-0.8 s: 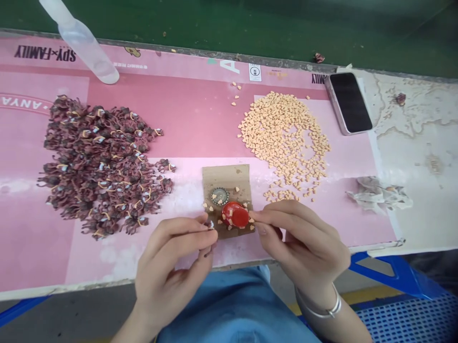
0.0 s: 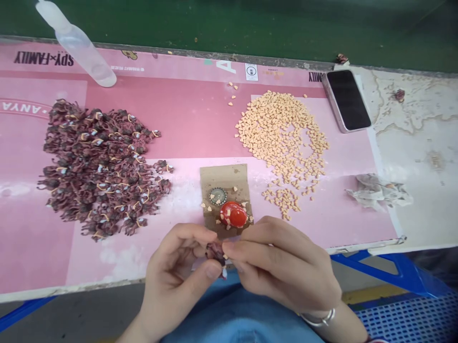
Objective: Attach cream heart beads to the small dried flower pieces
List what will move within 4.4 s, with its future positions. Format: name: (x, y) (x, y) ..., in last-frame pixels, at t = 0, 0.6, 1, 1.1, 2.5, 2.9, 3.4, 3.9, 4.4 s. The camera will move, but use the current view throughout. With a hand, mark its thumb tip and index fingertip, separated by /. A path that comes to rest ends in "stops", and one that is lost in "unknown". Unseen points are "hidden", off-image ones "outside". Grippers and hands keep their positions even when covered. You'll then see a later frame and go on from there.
dried purple flower piece: (216, 254) (230, 271) (238, 262) (253, 263) (284, 31) stops
dried purple flower piece: hidden hidden hidden hidden hidden hidden hidden (162, 207) (182, 218)
cream heart bead: (225, 255) (231, 257) (235, 259) (237, 259) hidden hidden hidden hidden hidden
cream heart bead: hidden hidden hidden hidden hidden hidden hidden (299, 201) (246, 219)
left hand: (215, 258)/(214, 240) (221, 271)/(215, 252) (223, 260)/(213, 251) (231, 259)/(217, 249) (162, 128)/(164, 129) (147, 132)/(151, 132) unknown
right hand: (233, 244)/(216, 253) (230, 270)/(216, 262) (231, 264)/(213, 260) unknown

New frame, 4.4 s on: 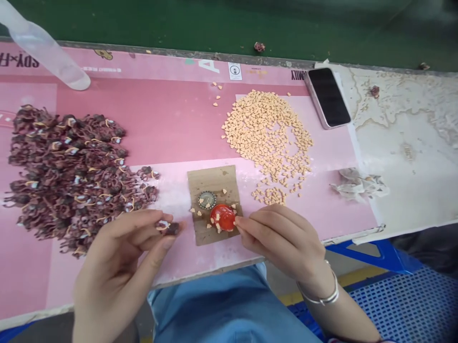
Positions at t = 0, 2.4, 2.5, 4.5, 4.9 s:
dried purple flower piece: (168, 228) (167, 43) hidden (290, 28) (290, 28)
dried purple flower piece: hidden hidden hidden (155, 261) (202, 273)
cream heart bead: hidden hidden hidden (286, 213) (226, 269)
left hand: (169, 232)/(158, 217) (179, 34)/(164, 23) unknown
right hand: (241, 223)/(232, 227) (340, 225)/(330, 220) (344, 223)/(334, 219) (289, 210)/(281, 217) (227, 257)/(222, 267)

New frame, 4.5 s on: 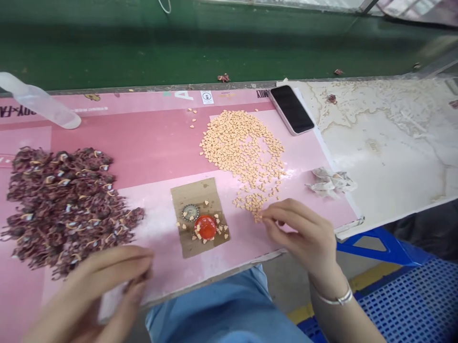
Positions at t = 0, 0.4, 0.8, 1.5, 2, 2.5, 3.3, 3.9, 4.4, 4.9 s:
dried purple flower piece: (141, 276) (181, 283) (173, 287) (182, 295) (182, 291) (176, 275) (138, 255) (178, 264) (195, 264) (217, 232)
cream heart bead: (260, 217) (200, 275) (197, 283) (204, 306) (204, 300) (217, 274) (201, 268) (189, 264) (204, 249) (217, 237)
left hand: (138, 271)/(150, 264) (187, 267)/(196, 281) (190, 275)/(193, 297) (221, 292)/(188, 311) (222, 287)/(189, 307) (191, 265)/(189, 288) (146, 255)/(148, 246) (175, 265)/(177, 262) (187, 268)/(190, 267) (194, 241)/(203, 233)
right hand: (263, 214)/(256, 221) (201, 264)/(197, 273) (204, 287)/(193, 279) (193, 306)/(206, 312) (198, 293)/(206, 305) (214, 259)/(216, 279) (222, 227)/(225, 248) (198, 249)/(190, 271) (201, 257)/(198, 268) (251, 231)/(233, 224)

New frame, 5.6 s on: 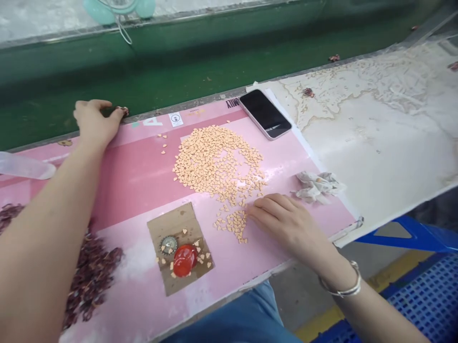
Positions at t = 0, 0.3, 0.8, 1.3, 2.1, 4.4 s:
dried purple flower piece: (123, 111) (131, 120) stops
dried purple flower piece: hidden hidden (117, 258) (113, 265) (111, 310) (109, 114)
cream heart bead: hidden hidden hidden (191, 262) (191, 272) hidden
left hand: (128, 107)/(113, 109) (115, 141)/(106, 142) (110, 269)/(119, 254) (116, 265)/(119, 259) (118, 315)/(99, 332) (109, 98)/(99, 93)
right hand: (259, 211)/(248, 214) (254, 207)/(248, 211) (236, 225)/(229, 229) (201, 262)/(188, 269) (199, 271)/(193, 279) (296, 223)/(285, 218)

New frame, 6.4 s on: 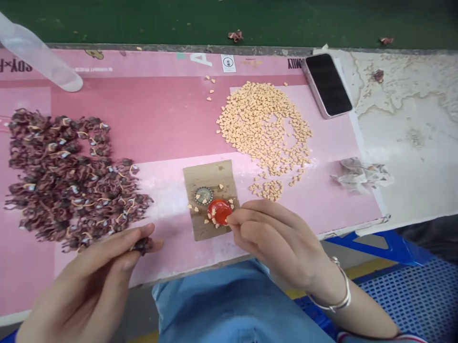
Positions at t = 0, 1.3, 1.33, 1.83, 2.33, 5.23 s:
dried purple flower piece: hidden (209, 248) (210, 248) (194, 122) (151, 9) (268, 37)
cream heart bead: (227, 221) (218, 245) (218, 245) hidden hidden hidden

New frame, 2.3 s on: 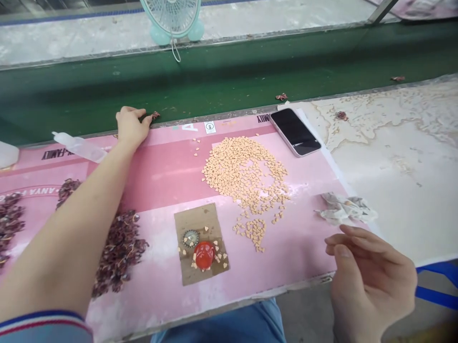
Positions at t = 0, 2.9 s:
dried purple flower piece: (155, 115) (214, 139)
left hand: (156, 107)/(151, 106) (148, 278)/(152, 279)
right hand: (331, 244)/(348, 248) (217, 269)/(210, 292)

